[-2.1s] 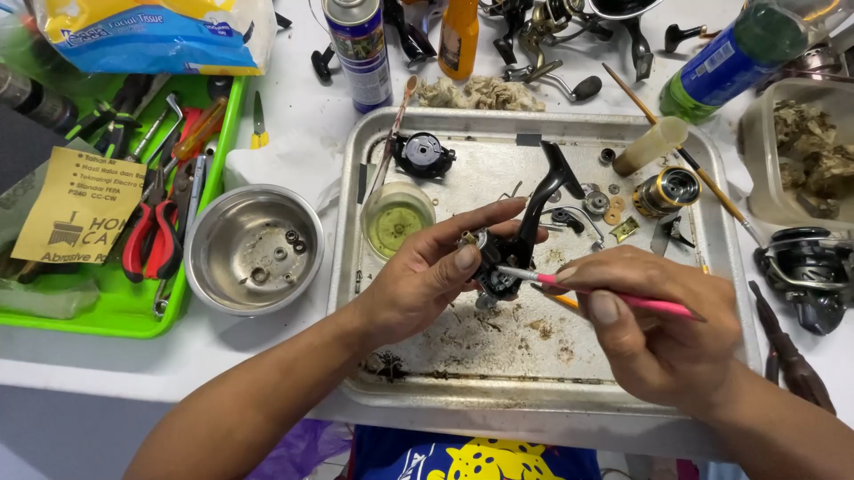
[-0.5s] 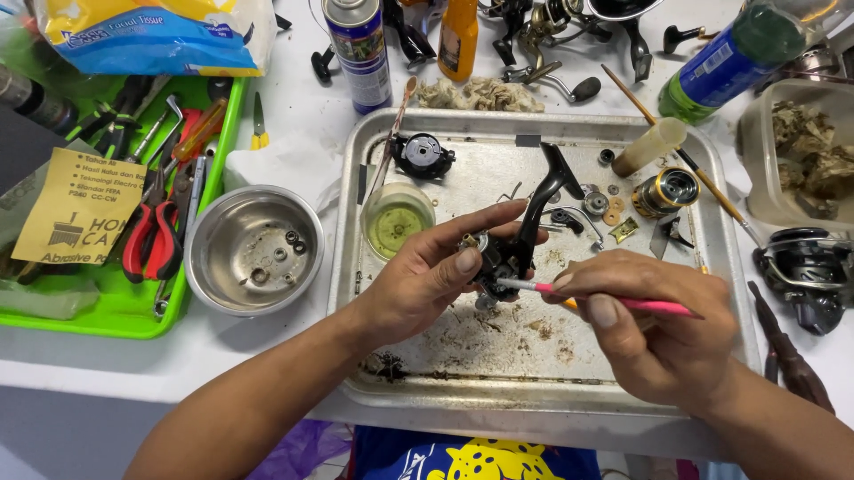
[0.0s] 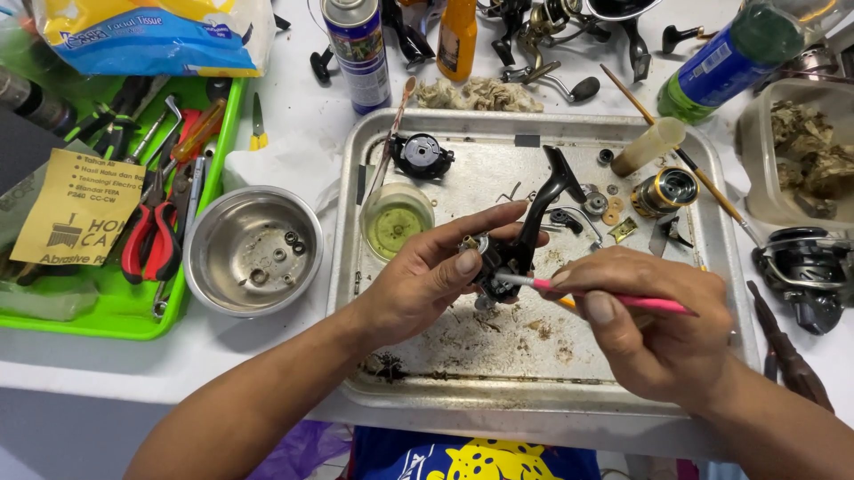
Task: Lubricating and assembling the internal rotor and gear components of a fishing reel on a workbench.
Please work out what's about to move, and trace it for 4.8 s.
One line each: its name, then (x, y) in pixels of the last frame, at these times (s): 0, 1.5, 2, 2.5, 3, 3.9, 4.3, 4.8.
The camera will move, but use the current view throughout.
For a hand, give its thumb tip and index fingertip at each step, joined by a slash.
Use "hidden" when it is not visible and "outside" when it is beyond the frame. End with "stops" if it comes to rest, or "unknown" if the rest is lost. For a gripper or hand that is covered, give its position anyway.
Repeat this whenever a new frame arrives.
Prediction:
black fishing reel body: (515, 252) (544, 280) (547, 298) (542, 288) (539, 294) (479, 214) (484, 219) (489, 223)
pink-handled brush: (592, 293) (617, 201) (599, 208) (603, 206) (596, 209) (552, 245) (549, 250) (553, 262)
left hand: (477, 260)/(521, 205) (493, 255)/(494, 250) (491, 274)/(500, 266) (484, 296)/(531, 246) (487, 301)/(536, 271) (438, 232)/(469, 172) (442, 239)/(476, 182) (445, 241)/(481, 186)
right hand: (595, 291)/(563, 280) (603, 211)/(597, 220) (598, 204)/(582, 234) (607, 207)/(588, 231) (606, 215)/(585, 226) (541, 243)/(537, 249) (539, 252)/(534, 251) (549, 276)/(539, 271)

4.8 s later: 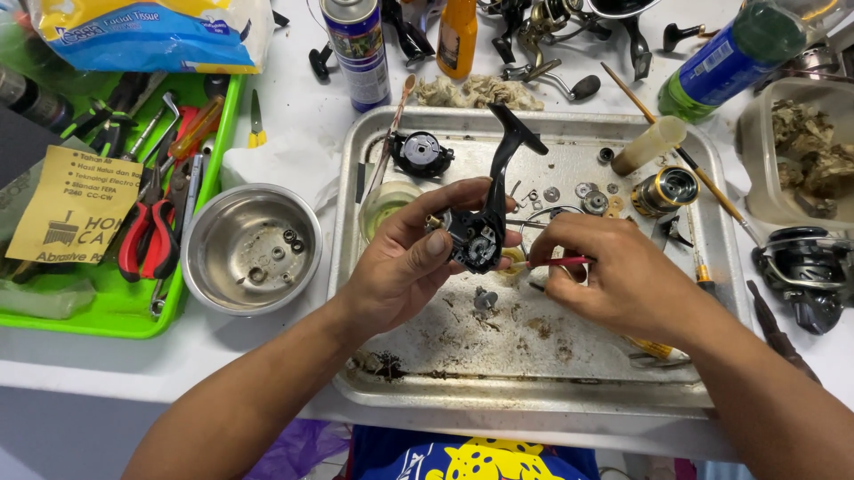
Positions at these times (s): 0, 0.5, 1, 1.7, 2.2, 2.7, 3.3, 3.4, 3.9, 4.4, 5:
black fishing reel body: (490, 223) (491, 224) (503, 238) (507, 245) (511, 251) (511, 254) (514, 255) (514, 255) (520, 262) (534, 273) (547, 274)
pink-handled brush: (554, 261) (573, 254) (600, 295) (597, 288) (595, 299) (598, 307) (601, 296) (606, 293) (707, 189) (614, 203) (622, 201)
left hand: (445, 241)/(481, 185) (448, 240)/(487, 185) (460, 249)/(504, 201) (465, 256)/(509, 207) (470, 266)/(519, 212) (471, 268)/(520, 213) (473, 270)/(519, 214) (472, 269)/(520, 214) (467, 273)/(527, 218) (472, 254)/(512, 222) (491, 252)/(493, 244)
right hand: (549, 276)/(539, 271) (569, 256)/(560, 254) (601, 297)/(578, 279) (599, 287)/(572, 273) (603, 292)/(572, 288) (606, 299)/(573, 294) (602, 290)/(572, 286) (615, 286)/(579, 276) (720, 220)/(675, 205) (602, 216)/(587, 215) (606, 209)/(597, 209)

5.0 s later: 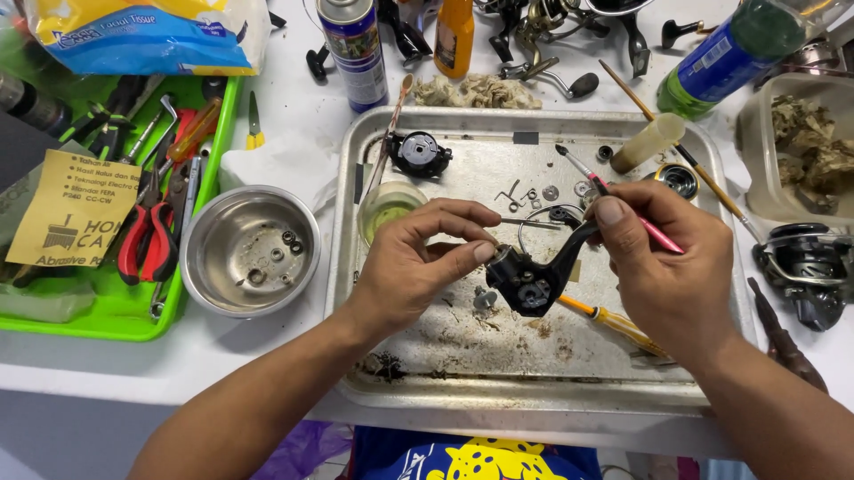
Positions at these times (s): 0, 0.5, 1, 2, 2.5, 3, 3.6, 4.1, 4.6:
black fishing reel body: (544, 273) (541, 277) (532, 287) (511, 247) (517, 257) (517, 258) (519, 259) (520, 262) (526, 270)
pink-handled brush: (619, 200) (611, 200) (596, 211) (577, 309) (604, 275) (611, 299) (609, 297) (619, 295) (726, 175)
left hand: (489, 252)/(490, 244) (487, 258)/(511, 215) (480, 282)/(547, 248) (465, 263)/(516, 213) (468, 268)/(522, 221) (469, 271)/(526, 221) (470, 273)/(526, 220) (470, 273)/(528, 220) (476, 261)/(533, 226)
right hand: (603, 208)/(594, 208) (605, 195)/(586, 215) (595, 204)/(573, 229) (584, 315)/(550, 285) (609, 268)/(565, 264) (620, 294)/(571, 287) (614, 291)/(569, 284) (622, 287)/(575, 284) (713, 197)/(685, 179)

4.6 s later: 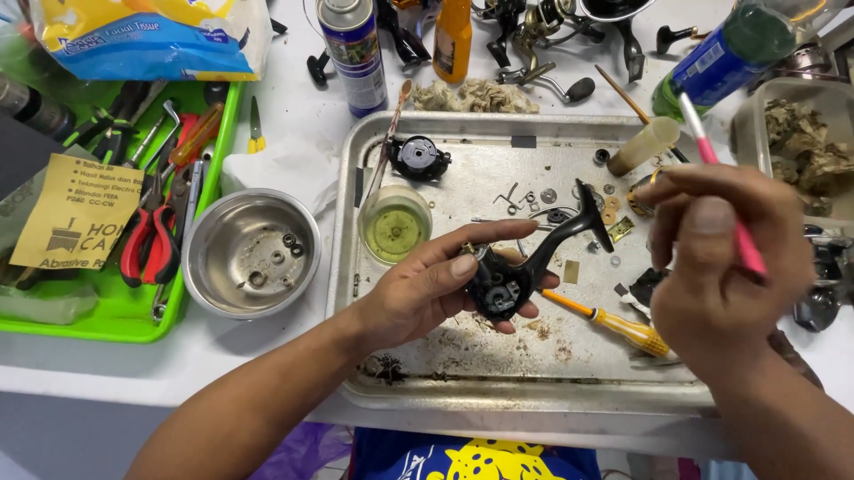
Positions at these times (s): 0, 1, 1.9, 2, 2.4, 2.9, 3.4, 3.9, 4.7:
black fishing reel body: (524, 272) (536, 287) (537, 320) (537, 321) (536, 306) (539, 290) (538, 313) (537, 282) (538, 282)
pink-handled brush: (719, 179) (615, 215) (595, 233) (592, 234) (610, 229) (623, 228) (602, 233) (620, 223) (624, 227)
left hand: (475, 264)/(531, 229) (483, 258)/(484, 251) (487, 289)/(492, 287) (484, 295)/(492, 290) (487, 279)/(498, 265) (490, 267)/(492, 260) (486, 288)/(495, 286) (492, 277)/(515, 236) (490, 258)/(496, 251)
right hand: (707, 200)/(680, 183) (587, 203)/(584, 226) (575, 215)/(563, 252) (574, 213)/(563, 252) (595, 211)/(579, 240) (599, 210)/(593, 224) (588, 212)/(574, 248) (601, 208)/(586, 225) (605, 210)/(591, 233)

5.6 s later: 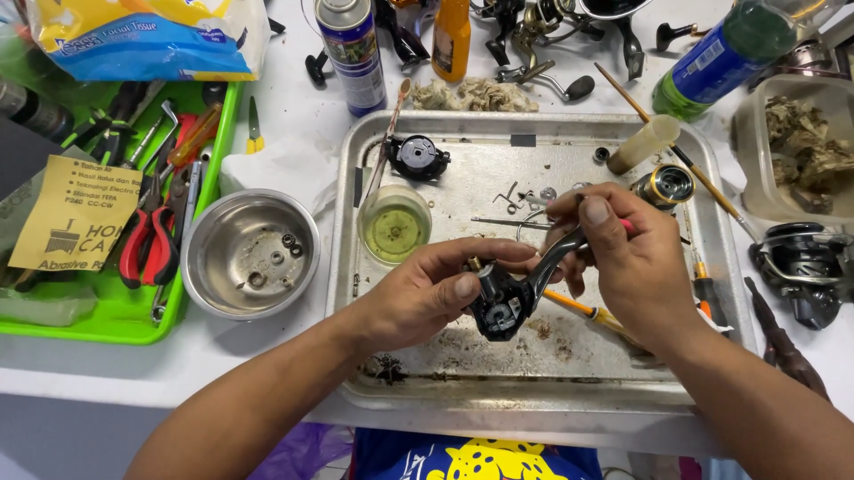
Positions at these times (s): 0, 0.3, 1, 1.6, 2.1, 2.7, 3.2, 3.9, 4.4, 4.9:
black fishing reel body: (524, 291) (486, 229) (483, 224) (485, 224) (500, 244) (504, 254) (504, 254) (505, 253) (494, 233) (444, 200)
pink-handled brush: (591, 213) (598, 189) (543, 243) (563, 246) (593, 278) (596, 283) (588, 289) (585, 298) (726, 128) (587, 200)
left hand: (476, 285)/(525, 253) (431, 236)/(467, 177) (439, 225)/(469, 173) (444, 231)/(473, 178) (464, 247)/(497, 194) (469, 251)/(509, 203) (471, 249)/(509, 203) (471, 253)/(510, 203) (459, 228)/(475, 162) (394, 182)/(414, 172)
right hand: (587, 203)/(551, 213) (601, 174)/(569, 186) (522, 252)/(519, 245) (552, 250)/(550, 247) (594, 281)/(572, 267) (597, 282)/(574, 273) (584, 290)/(562, 276) (583, 298)/(558, 290) (767, 183)/(714, 133) (609, 236)/(599, 190)

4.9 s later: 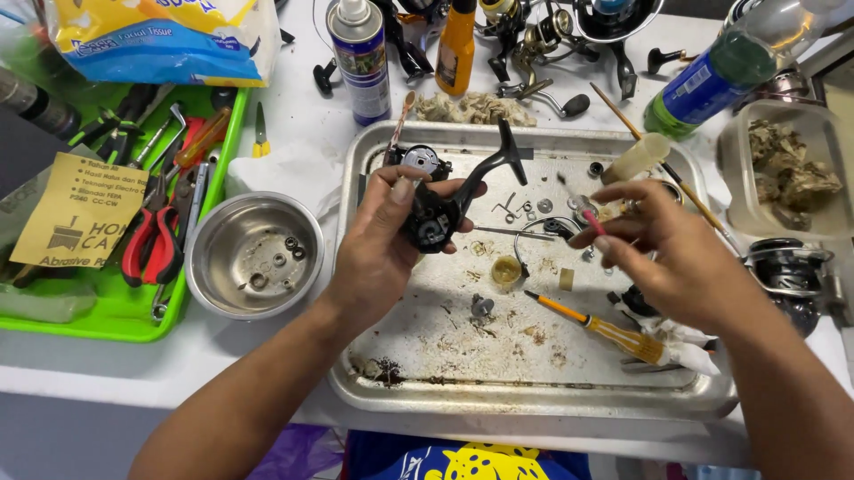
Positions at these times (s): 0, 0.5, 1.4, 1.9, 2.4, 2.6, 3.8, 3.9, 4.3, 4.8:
black fishing reel body: (451, 208) (454, 218) (452, 219) (457, 230) (471, 248) (473, 249) (476, 253) (476, 253) (462, 237) (474, 228)
pink-handled brush: (584, 213) (559, 289) (549, 267) (556, 277) stops
left hand: (405, 189)/(423, 181) (405, 184)/(433, 182) (396, 182)/(439, 175) (400, 188)/(444, 180) (420, 199)/(468, 196) (423, 200)/(468, 199) (426, 200)/(473, 202) (425, 201)/(473, 202) (402, 185)/(457, 183) (398, 190)/(450, 173)
right hand: (605, 248)/(595, 204) (555, 298)/(567, 293) (565, 284)/(548, 263) (557, 289)/(566, 278) (554, 292)/(564, 278) (553, 294)/(561, 280) (549, 296)/(559, 272) (549, 296)/(559, 271) (564, 247)/(551, 219) (537, 174)/(554, 216)

